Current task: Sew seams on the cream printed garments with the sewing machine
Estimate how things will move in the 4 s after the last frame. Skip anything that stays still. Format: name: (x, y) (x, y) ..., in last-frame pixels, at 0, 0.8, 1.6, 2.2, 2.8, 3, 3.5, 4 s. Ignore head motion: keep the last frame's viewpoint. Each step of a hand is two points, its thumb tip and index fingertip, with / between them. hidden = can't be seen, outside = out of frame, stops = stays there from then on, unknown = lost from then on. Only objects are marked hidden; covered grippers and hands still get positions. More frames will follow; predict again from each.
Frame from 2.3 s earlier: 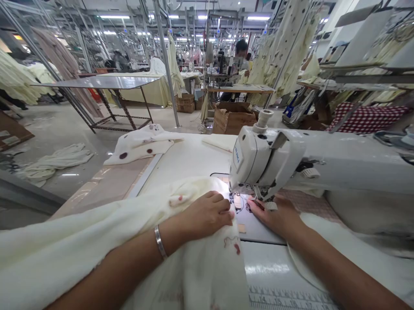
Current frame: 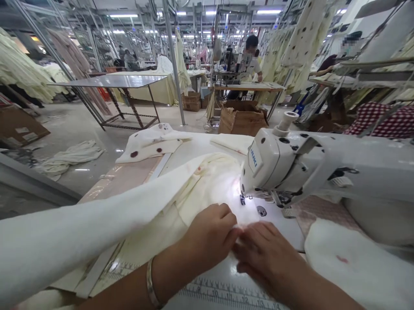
cream printed garment: (184, 205) (190, 193) (189, 192) (190, 192) (190, 192) (191, 191) (190, 193) (189, 189)
left hand: (237, 230)/(232, 235) (233, 224)/(235, 225) (235, 234)/(236, 222) (241, 221)/(240, 213) (239, 218)/(240, 210) (239, 219)/(238, 225) (242, 215)/(239, 220) (203, 199)/(205, 184)
right hand: (244, 259)/(236, 247) (251, 228)/(244, 225) (251, 232)/(249, 235) (253, 228)/(248, 230) (251, 225)/(248, 229) (252, 221)/(248, 222) (261, 214)/(256, 208) (266, 208)/(260, 211)

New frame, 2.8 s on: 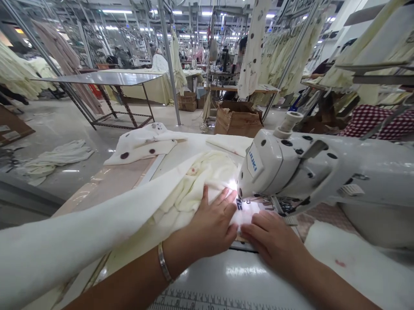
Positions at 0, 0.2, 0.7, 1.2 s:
left hand: (235, 223)/(236, 215) (236, 224)/(234, 230) (239, 220)/(236, 225) (198, 204)/(200, 187)
right hand: (248, 231)/(246, 235) (249, 227)/(245, 227) (259, 219)/(253, 212) (263, 212)/(257, 215)

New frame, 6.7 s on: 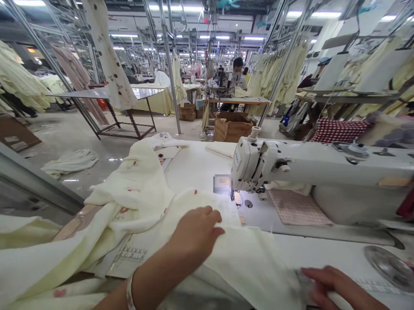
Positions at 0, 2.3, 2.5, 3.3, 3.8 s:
cream printed garment: (175, 228) (180, 227) (179, 221) (184, 224) (180, 215)
left hand: (217, 231)/(218, 225) (242, 230)/(239, 213) (239, 222)/(237, 207) (238, 238)/(237, 218) (231, 234)/(232, 212)

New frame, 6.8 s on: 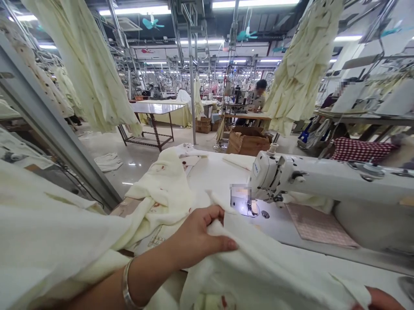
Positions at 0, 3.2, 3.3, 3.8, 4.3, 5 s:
cream printed garment: (207, 258) (202, 217) (202, 216) (206, 220) (203, 212) (201, 195)
left hand: (238, 248)/(233, 226) (260, 229)/(254, 215) (258, 225)/(252, 217) (269, 265)/(274, 259) (262, 259)/(253, 247) (250, 216)/(248, 219)

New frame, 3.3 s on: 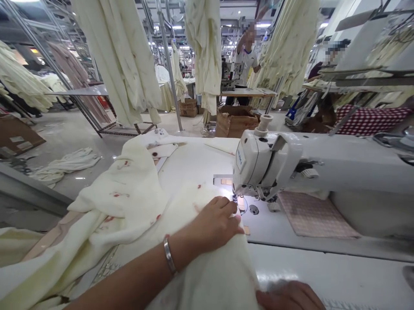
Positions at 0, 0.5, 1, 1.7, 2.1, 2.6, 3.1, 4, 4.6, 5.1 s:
cream printed garment: (171, 226) (171, 238) (172, 221) (170, 197) (169, 193) (158, 233) (130, 266) (150, 253) (162, 231) (160, 243)
left hand: (245, 230)/(237, 218) (259, 298)/(266, 287) (249, 280)/(238, 262) (234, 219)/(232, 221) (233, 203)/(227, 206) (237, 281)/(239, 271) (247, 262)/(246, 264) (198, 169)/(201, 162) (219, 220)/(221, 225) (213, 221)/(218, 233)

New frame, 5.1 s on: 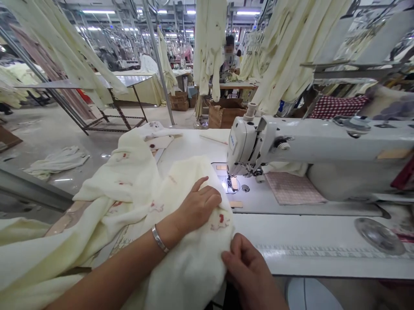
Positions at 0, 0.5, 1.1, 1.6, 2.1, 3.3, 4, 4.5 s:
cream printed garment: (168, 215) (172, 215) (176, 209) (169, 214) (173, 198) (170, 186) (156, 202) (157, 208)
left hand: (212, 197)/(216, 205) (223, 209)/(222, 211) (224, 200)/(222, 203) (231, 220)/(232, 205) (230, 200)/(232, 191) (225, 178)/(223, 180) (199, 222)/(204, 202) (215, 221)/(210, 219)
right hand: (223, 249)/(232, 259) (235, 287)/(223, 265) (244, 260)/(229, 259) (243, 241)/(233, 240) (240, 219)/(233, 218) (236, 194)/(230, 194) (182, 180)/(178, 171) (235, 226)/(234, 224)

